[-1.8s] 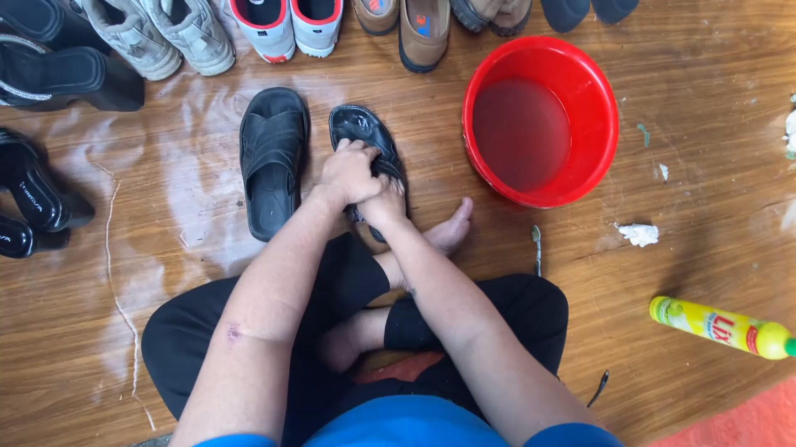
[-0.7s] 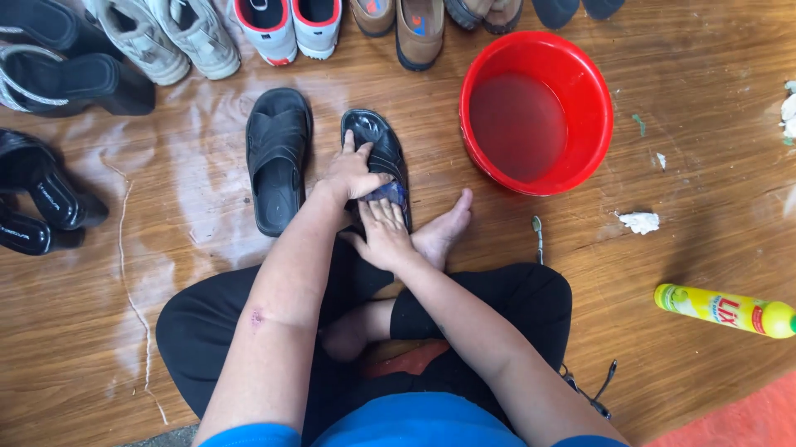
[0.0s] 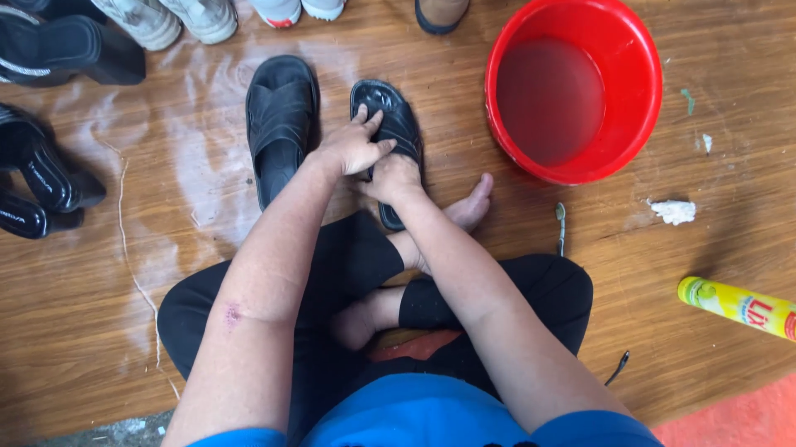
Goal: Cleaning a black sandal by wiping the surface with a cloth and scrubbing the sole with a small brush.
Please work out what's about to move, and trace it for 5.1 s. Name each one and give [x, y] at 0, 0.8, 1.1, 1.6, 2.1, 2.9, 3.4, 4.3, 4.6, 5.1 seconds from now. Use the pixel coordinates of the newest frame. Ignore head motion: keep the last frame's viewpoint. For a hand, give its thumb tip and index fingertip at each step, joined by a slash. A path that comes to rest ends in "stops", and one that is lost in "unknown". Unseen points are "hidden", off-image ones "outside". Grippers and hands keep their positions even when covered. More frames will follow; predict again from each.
black slide sandal: [391, 137] [392, 147] [395, 152] [393, 142] [404, 137] [421, 241] [397, 274] [376, 287] [355, 337] [391, 308]
multicolored checked cloth: [397, 192] [395, 209] [456, 247] [489, 251] [473, 244] [406, 288] [414, 281] [470, 232] [453, 256] [501, 284]
left hand: [394, 141]/[380, 114] [374, 146]/[349, 116] [349, 159]/[347, 157] [390, 127]/[395, 147] [320, 139]/[378, 126] [303, 279]/[410, 241] [337, 284]/[411, 251] [394, 299]/[396, 280] [416, 334]/[423, 311] [429, 333]/[442, 306]
right hand: [352, 183]/[377, 162] [398, 239]/[397, 219] [465, 237]/[487, 186] [514, 247]/[508, 235] [498, 232]/[485, 220] [380, 345]/[367, 320] [386, 288]/[402, 242] [470, 255]/[452, 237] [452, 263]/[446, 256] [491, 246]/[500, 258]

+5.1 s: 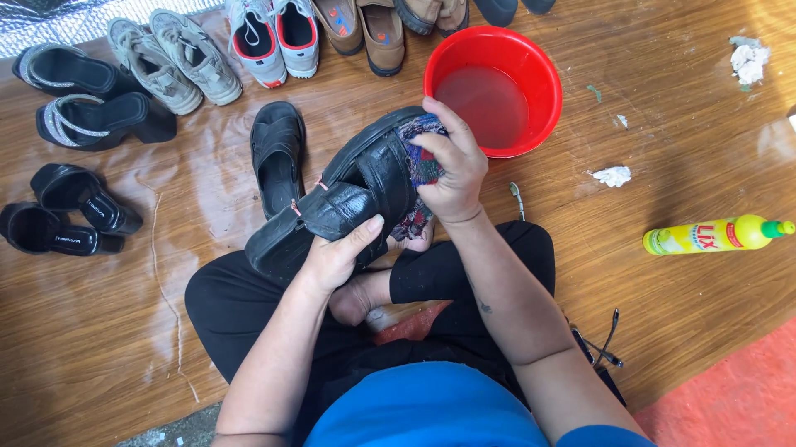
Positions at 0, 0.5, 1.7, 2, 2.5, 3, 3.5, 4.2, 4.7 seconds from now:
black slide sandal: [348, 196] [339, 174] [363, 134] [355, 161] [356, 169] [363, 152] [359, 154] [371, 157] [374, 163]
multicolored checked cloth: [420, 168] [434, 177] [450, 199] [444, 198] [379, 145] [372, 173] [379, 183] [389, 196] [417, 208]
left hand: [378, 213]/[386, 195] [338, 191]/[336, 177] [318, 120]/[355, 106] [340, 155]/[353, 171] [365, 188]/[348, 187] [391, 218]/[379, 202] [389, 225]/[378, 207] [387, 220]/[391, 217] [350, 161]/[347, 154]
right hand: [408, 143]/[410, 141] [449, 136]/[472, 128] [474, 155]/[484, 149] [470, 172]/[468, 169] [393, 141]/[414, 120] [345, 208]/[358, 187] [321, 178]/[358, 169] [387, 206]/[393, 194] [421, 191]/[423, 193]

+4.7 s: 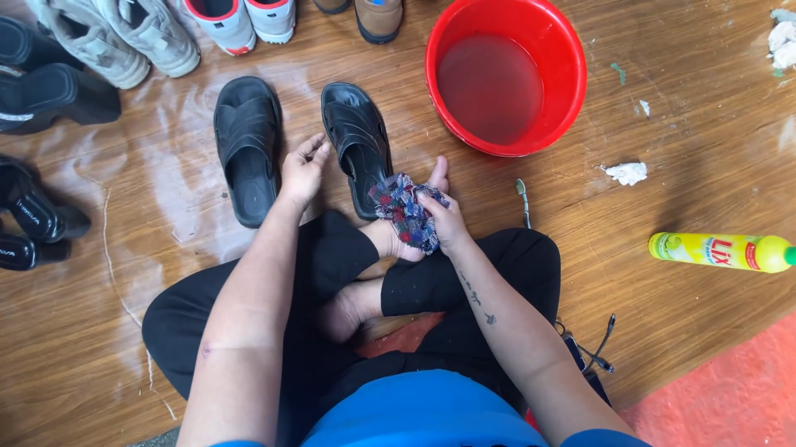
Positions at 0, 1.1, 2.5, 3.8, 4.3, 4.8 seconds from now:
black slide sandal: [358, 147] [311, 157] [344, 187] [346, 177] [354, 187] [351, 189]
multicolored checked cloth: [407, 210] [398, 150] [381, 174] [383, 197] [414, 233] [517, 246]
left hand: [330, 145]/[326, 135] [291, 158]/[288, 161] [343, 186]/[343, 195] [333, 182]/[336, 194] [347, 188]/[341, 188] [339, 184]/[336, 181]
right hand: [412, 192]/[414, 192] [434, 146]/[430, 134] [374, 156]/[376, 150] [361, 246]/[345, 230] [400, 254]/[407, 236] [553, 243]/[554, 235]

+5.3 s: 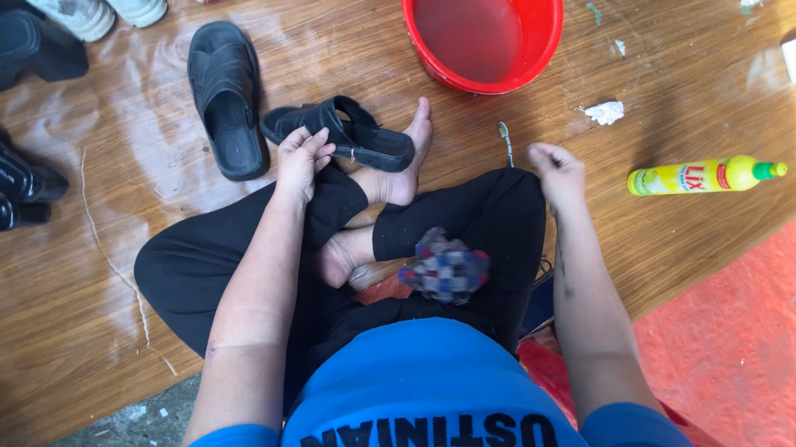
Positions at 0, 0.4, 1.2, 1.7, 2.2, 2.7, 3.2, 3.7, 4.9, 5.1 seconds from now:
toothbrush: [507, 144] [507, 144] [551, 84] [354, 130] [360, 159] [357, 157] [348, 138] [481, 52] [504, 89] [525, 76]
right hand: [529, 149]/[532, 143] [526, 186]/[526, 191] [512, 153]/[504, 138] [382, 158]/[370, 142] [385, 191]/[367, 168] [386, 191]/[365, 165] [377, 164]/[360, 143] [485, 73]/[489, 61] [496, 129]/[511, 104] [506, 120]/[523, 92]

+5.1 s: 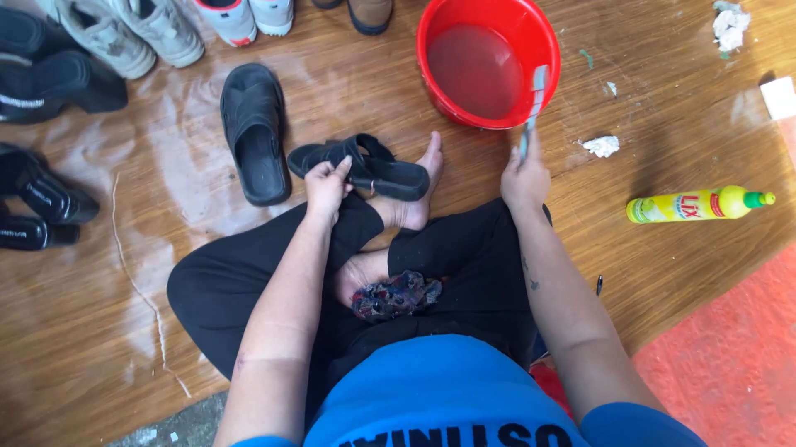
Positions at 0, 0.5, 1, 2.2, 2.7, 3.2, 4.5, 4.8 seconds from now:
toothbrush: [532, 112] [509, 121] [399, 167] [375, 175] [367, 161] [359, 152] [368, 156] [379, 183]
right hand: [517, 151]/[532, 126] [503, 162]/[508, 159] [412, 196]/[408, 182] [403, 214]/[388, 188] [391, 196]/[377, 169] [382, 187]/[370, 160] [388, 196]/[377, 169] [403, 218]/[389, 195]

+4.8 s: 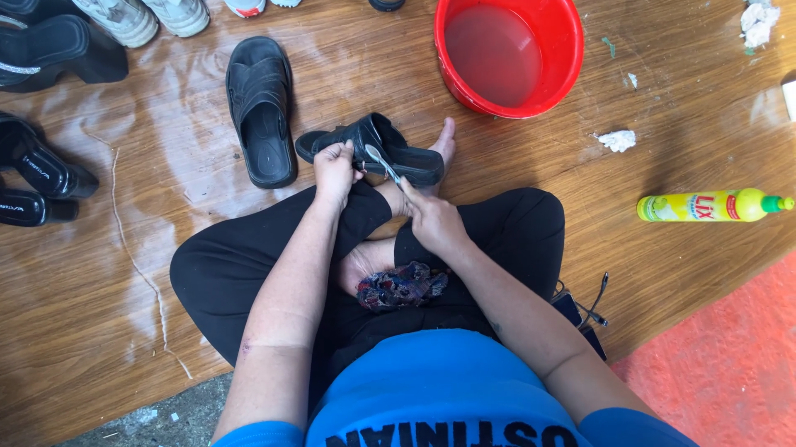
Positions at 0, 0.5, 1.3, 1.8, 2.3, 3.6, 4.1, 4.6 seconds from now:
black slide sandal: [371, 150] [370, 150] [370, 147] [377, 149] [376, 152] [357, 141] stops
toothbrush: [388, 169] [385, 170] [378, 136] [389, 153] [384, 173] [510, 80] [504, 94] [553, 98]
left hand: [348, 145]/[358, 155] [350, 146]/[358, 157] [354, 142]/[356, 158] [360, 147]/[363, 161] [359, 138]/[357, 150] [340, 130]/[339, 142] [336, 129]/[338, 144] [317, 119]/[330, 141]
right hand: [411, 207]/[398, 181] [409, 210]/[394, 183] [403, 176]/[391, 147] [411, 197]/[400, 168] [408, 209]/[395, 185] [515, 105]/[521, 98] [513, 105]/[517, 103] [544, 139]/[552, 127]

